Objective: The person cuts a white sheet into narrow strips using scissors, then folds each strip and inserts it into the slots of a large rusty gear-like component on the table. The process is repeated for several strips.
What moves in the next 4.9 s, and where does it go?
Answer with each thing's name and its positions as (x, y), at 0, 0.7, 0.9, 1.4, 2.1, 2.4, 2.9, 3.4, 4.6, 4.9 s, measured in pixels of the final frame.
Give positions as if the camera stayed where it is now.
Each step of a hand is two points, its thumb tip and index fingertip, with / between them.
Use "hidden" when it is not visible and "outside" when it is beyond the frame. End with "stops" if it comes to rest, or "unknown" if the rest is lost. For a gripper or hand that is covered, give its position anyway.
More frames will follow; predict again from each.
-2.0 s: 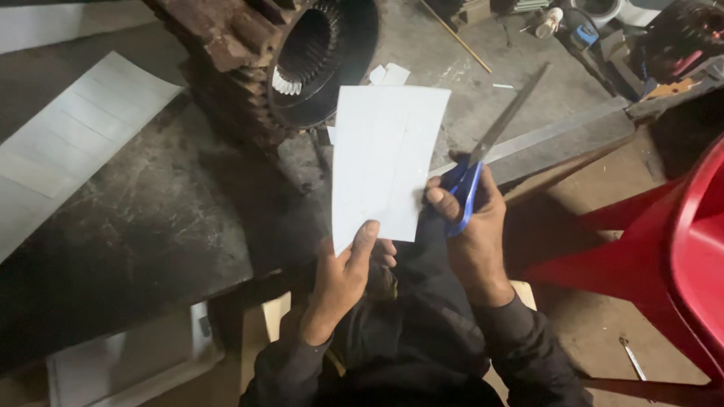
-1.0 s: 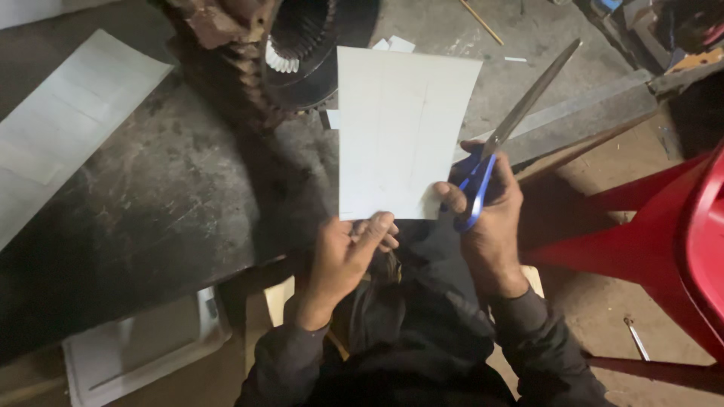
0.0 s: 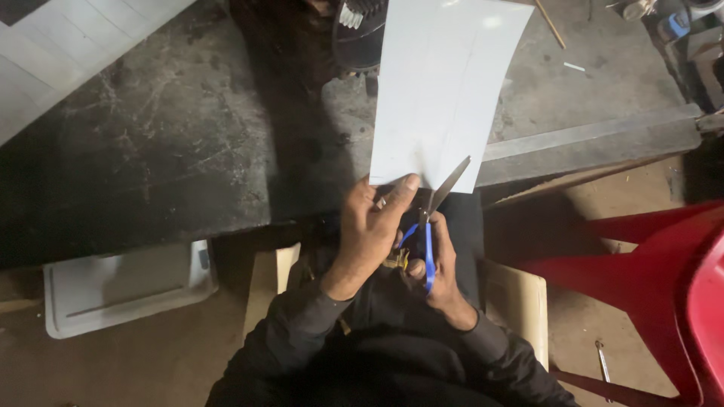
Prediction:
blue-handled scissors: (427, 217) (509, 272) (611, 352) outside outside outside (659, 355) (666, 389) (640, 343) (656, 354)
white plastic sheet: (439, 96) (545, 127) (694, 175) outside outside outside outside outside (712, 253) outside
left hand: (411, 182)/(417, 183) (508, 245)/(505, 228) (629, 334)/(607, 304) outside outside outside (701, 330)/outside (715, 390)/outside (666, 337)/(712, 237) (693, 363)/outside
right hand: (417, 271)/(411, 218) (504, 350)/(480, 267) outside/(562, 331) outside outside outside/(656, 361) outside/(605, 356) outside/(624, 400) (606, 389)/(601, 361) (618, 399)/(612, 367)

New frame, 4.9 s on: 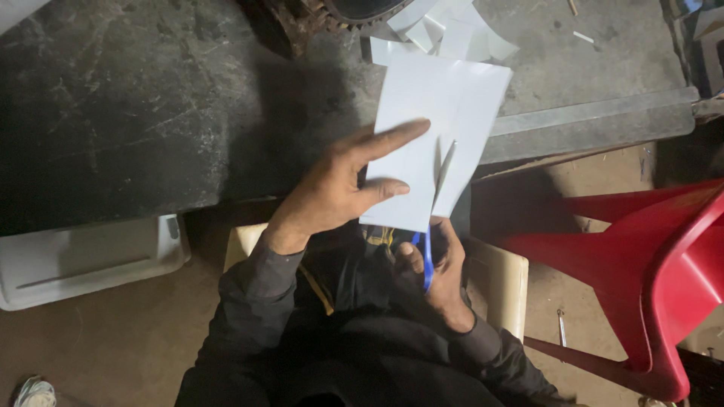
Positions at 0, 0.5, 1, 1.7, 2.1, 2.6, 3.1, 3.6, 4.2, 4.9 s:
blue-handled scissors: (432, 215) (492, 261) (498, 263) (545, 312) (584, 328) (582, 324) (603, 335) (618, 312) (615, 298) (586, 235)
white plastic sheet: (430, 141) (511, 198) (518, 206) (598, 264) (650, 321) (646, 321) (676, 344) (635, 337) (614, 309) (531, 306)
left hand: (410, 193)/(426, 125) (478, 264)/(514, 184) (481, 269)/(521, 186) (561, 309)/(608, 236) (602, 369)/(667, 295) (606, 371)/(662, 295) (631, 388)/(709, 316) (617, 386)/(686, 299) (610, 347)/(659, 268) (525, 345)/(570, 254)
right hand: (403, 238)/(411, 226) (455, 288)/(465, 278) (461, 293)/(470, 272) (502, 351)/(512, 299) outside/(540, 308) (541, 395)/(543, 313) outside/(550, 333) (591, 395)/(567, 308) (597, 372)/(572, 312) (542, 279)/(537, 248)

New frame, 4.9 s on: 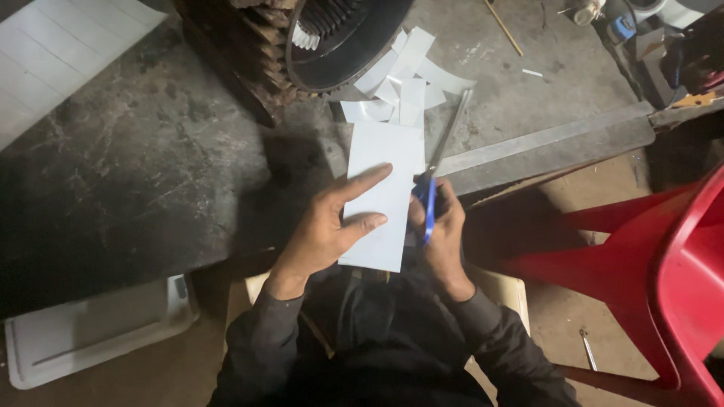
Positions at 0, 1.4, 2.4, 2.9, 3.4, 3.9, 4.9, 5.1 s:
blue-handled scissors: (431, 173) (381, 234) (381, 237) (382, 236) (386, 236) (384, 235) (372, 218) (375, 218)
white plastic sheet: (378, 197) (329, 128) (373, 132) (374, 132) (376, 131) (377, 132) (365, 128) (365, 128)
left hand: (382, 219)/(387, 168) (327, 178)/(307, 125) (370, 208)/(344, 131) (376, 208)/(346, 138) (375, 206)/(345, 135) (372, 206)/(347, 132) (357, 188)/(345, 137) (358, 186)/(343, 139)
right hand: (409, 199)/(414, 188) (389, 281)/(377, 230) (374, 282)/(373, 236) (376, 283)/(374, 235) (373, 277)/(378, 236) (371, 275)/(376, 236) (358, 256)/(363, 219) (359, 255)/(367, 219)

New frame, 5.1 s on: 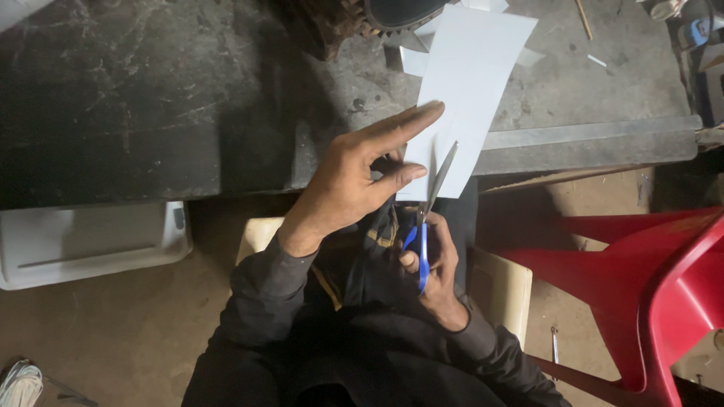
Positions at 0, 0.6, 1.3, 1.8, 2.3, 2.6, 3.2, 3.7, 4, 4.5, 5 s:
blue-handled scissors: (424, 215) (416, 205) (425, 194) (424, 188) (410, 202) (413, 193) (418, 193) (416, 191) (419, 191) (413, 191) (401, 225)
white plastic sheet: (460, 105) (446, 97) (449, 109) (448, 107) (420, 130) (420, 133) (422, 144) (418, 144) (422, 145) (414, 141) (396, 132)
left hand: (426, 177)/(432, 114) (415, 170)/(425, 104) (417, 177)/(430, 111) (416, 174)/(428, 108) (398, 146)/(405, 98) (399, 152)/(409, 100) (404, 162)/(415, 109) (402, 160)/(414, 106) (402, 161)/(416, 109) (396, 135)/(401, 113) (379, 126)/(386, 103)
right hand: (401, 256)/(410, 213) (393, 245)/(403, 206) (398, 228)/(408, 200) (397, 219)/(406, 196) (382, 239)/(394, 211) (388, 227)/(395, 204) (395, 229)/(404, 209) (393, 230)/(400, 211) (396, 232)/(405, 207) (392, 225)/(400, 203) (387, 262)/(387, 227)

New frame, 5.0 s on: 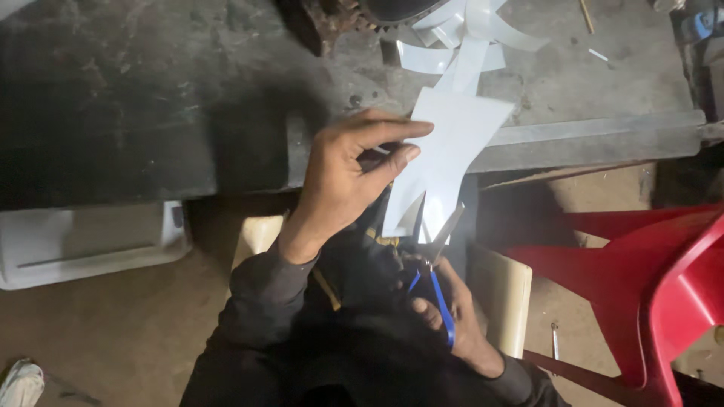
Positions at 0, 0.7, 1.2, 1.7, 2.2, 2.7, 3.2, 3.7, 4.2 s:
blue-handled scissors: (430, 258) (423, 239) (429, 202) (443, 197) (444, 193) (445, 188) (443, 167) (508, 73) (574, 59)
white plastic sheet: (436, 162) (414, 146) (424, 173) (430, 181) (429, 180) (430, 181) (423, 167) (384, 118) (373, 96)
white plastic strip: hidden hidden hidden hidden hidden hidden (470, 131) (443, 118) (443, 118)
left hand: (415, 154)/(425, 128) (390, 132)/(396, 103) (416, 154)/(425, 125) (428, 164)/(441, 136) (427, 163)/(439, 133) (429, 163)/(440, 136) (422, 146)/(431, 119) (381, 102)/(358, 36) (371, 64)/(368, 57)
right hand: (416, 305)/(413, 258) (421, 292)/(406, 249) (409, 239)/(412, 209) (407, 229)/(424, 205) (413, 225)/(425, 203) (401, 227)/(425, 200) (431, 186)/(426, 172) (470, 110)/(494, 84) (565, 84)/(579, 72)

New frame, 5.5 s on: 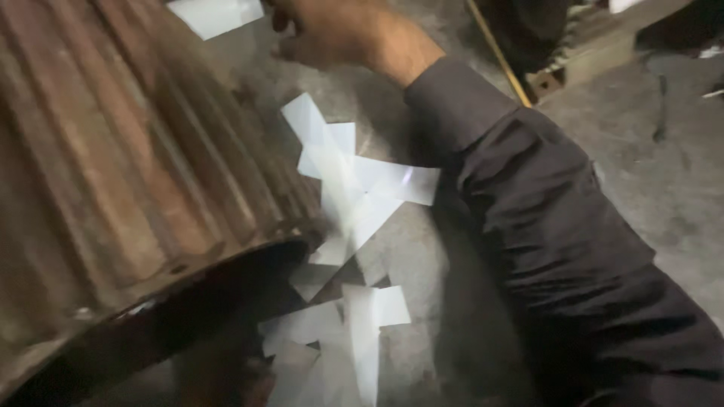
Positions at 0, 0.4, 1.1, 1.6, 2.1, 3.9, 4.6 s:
white plastic sheet: hidden (301, 369) (302, 339) (321, 314) (334, 277) (292, 317) (287, 287)
white plastic strip: (217, 15) (294, 59) (414, 128) hidden hidden hidden (403, 172)
left hand: (282, 352)/(273, 325) (297, 341)/(288, 306) (288, 318)/(279, 286) (306, 292)/(297, 265) (318, 260)/(309, 231) (278, 292)/(284, 278) (274, 274)/(282, 262)
right hand: (275, 47)/(274, 25) (371, 146)/(357, 113) (389, 162)/(415, 111) (369, 168)/(381, 120) (376, 134)/(394, 90) (379, 150)/(375, 113) (466, 204)/(458, 194)

